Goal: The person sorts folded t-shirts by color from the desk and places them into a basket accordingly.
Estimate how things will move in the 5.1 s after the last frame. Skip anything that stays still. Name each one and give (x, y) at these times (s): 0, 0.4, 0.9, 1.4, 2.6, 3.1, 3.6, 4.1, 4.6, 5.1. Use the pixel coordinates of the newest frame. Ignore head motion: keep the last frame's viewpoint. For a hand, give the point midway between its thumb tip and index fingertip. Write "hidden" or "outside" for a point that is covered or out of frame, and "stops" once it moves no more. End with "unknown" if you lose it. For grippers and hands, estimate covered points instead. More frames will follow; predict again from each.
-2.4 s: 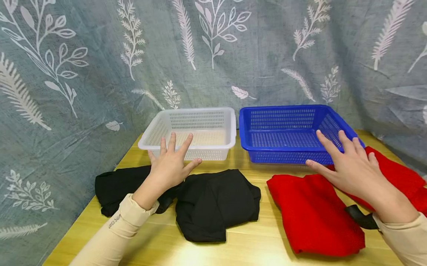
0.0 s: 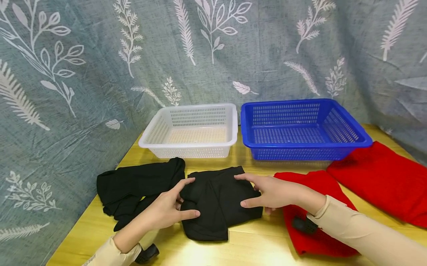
folded black t-shirt: (218, 202) (220, 202) (220, 202) (220, 201) (205, 163) (199, 146) (195, 134) (192, 126) (192, 124) (192, 123)
left hand: (203, 192) (205, 192) (210, 191) (210, 192) (193, 157) (190, 140) (188, 130) (185, 121) stops
right hand: (242, 188) (238, 191) (238, 190) (237, 188) (228, 155) (222, 140) (217, 130) (213, 122) stops

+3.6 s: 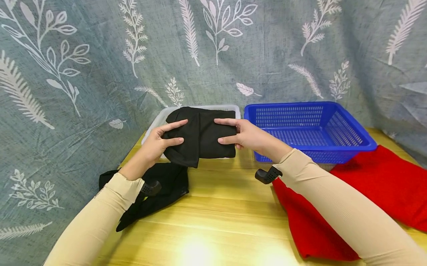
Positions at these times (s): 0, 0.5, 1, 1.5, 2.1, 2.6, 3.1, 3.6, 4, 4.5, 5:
folded black t-shirt: (199, 134) (196, 127) (196, 125) (196, 123) (195, 125) (195, 125) (198, 135) stops
left hand: (192, 130) (189, 122) (190, 122) (191, 122) (190, 124) (189, 126) (181, 128) (172, 129) (167, 133) (157, 146) (141, 163)
right hand: (221, 131) (217, 123) (215, 121) (215, 122) (215, 123) (216, 123) (218, 125) (214, 128) (213, 131) (207, 139) (192, 155)

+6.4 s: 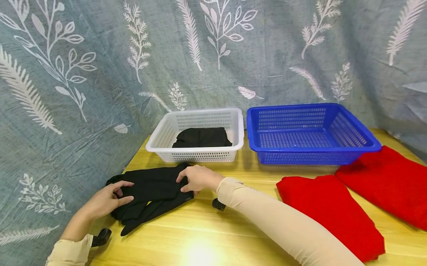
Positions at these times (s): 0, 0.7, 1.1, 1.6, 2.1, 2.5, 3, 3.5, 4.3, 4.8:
folded black t-shirt with yellow mark: (151, 194) (156, 196) (163, 198) (170, 200) (173, 199) (172, 199) (173, 200) (175, 201) stops
left hand: (143, 189) (149, 191) (156, 192) (162, 193) (153, 188) (146, 187) (149, 191) (152, 191) (162, 197) (164, 198)
right hand: (186, 184) (192, 192) (198, 195) (205, 198) (209, 196) (208, 186) (205, 184) (205, 187) (201, 189) (201, 191)

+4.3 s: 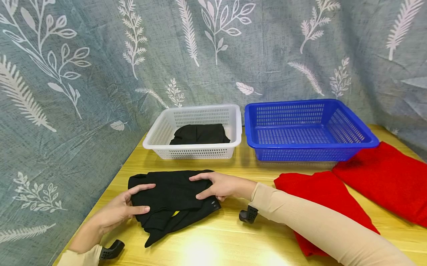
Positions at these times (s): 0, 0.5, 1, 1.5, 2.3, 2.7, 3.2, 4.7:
folded black t-shirt with yellow mark: (173, 199) (173, 200) (171, 198) (168, 193) (168, 181) (171, 171) (177, 153) (189, 126)
left hand: (160, 194) (162, 195) (158, 193) (155, 188) (154, 175) (158, 165) (163, 149) (178, 122)
right hand: (198, 187) (199, 188) (198, 187) (198, 181) (199, 170) (202, 162) (205, 147) (212, 120)

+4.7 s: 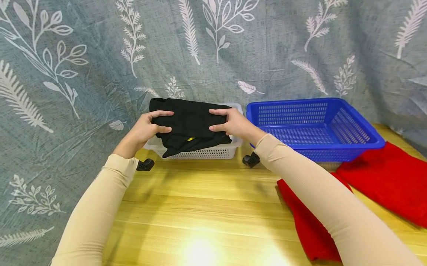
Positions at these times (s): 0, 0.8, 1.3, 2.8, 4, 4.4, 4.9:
folded black t-shirt with yellow mark: (190, 126) (190, 119) (192, 121) (202, 134) stops
left hand: (179, 121) (180, 117) (181, 122) (186, 132) (201, 138) (212, 141) (236, 152)
right hand: (214, 120) (214, 116) (215, 120) (222, 128) (236, 143) (242, 153) (255, 164)

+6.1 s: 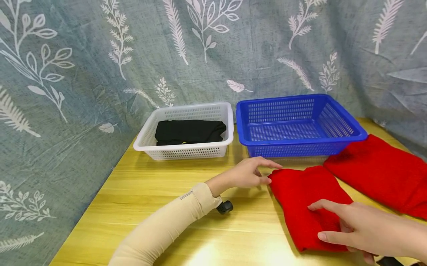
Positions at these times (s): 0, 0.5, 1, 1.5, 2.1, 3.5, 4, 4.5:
folded red t-shirt: (312, 208) (320, 209) (317, 209) (303, 211) (285, 211) (282, 207) (283, 213) (282, 223)
left hand: (278, 174) (283, 178) (276, 183) (261, 191) (245, 210) (249, 198) (251, 203) (256, 212)
right hand: (315, 220) (319, 223) (317, 221) (313, 217) (302, 206) (297, 192) (295, 198) (292, 207)

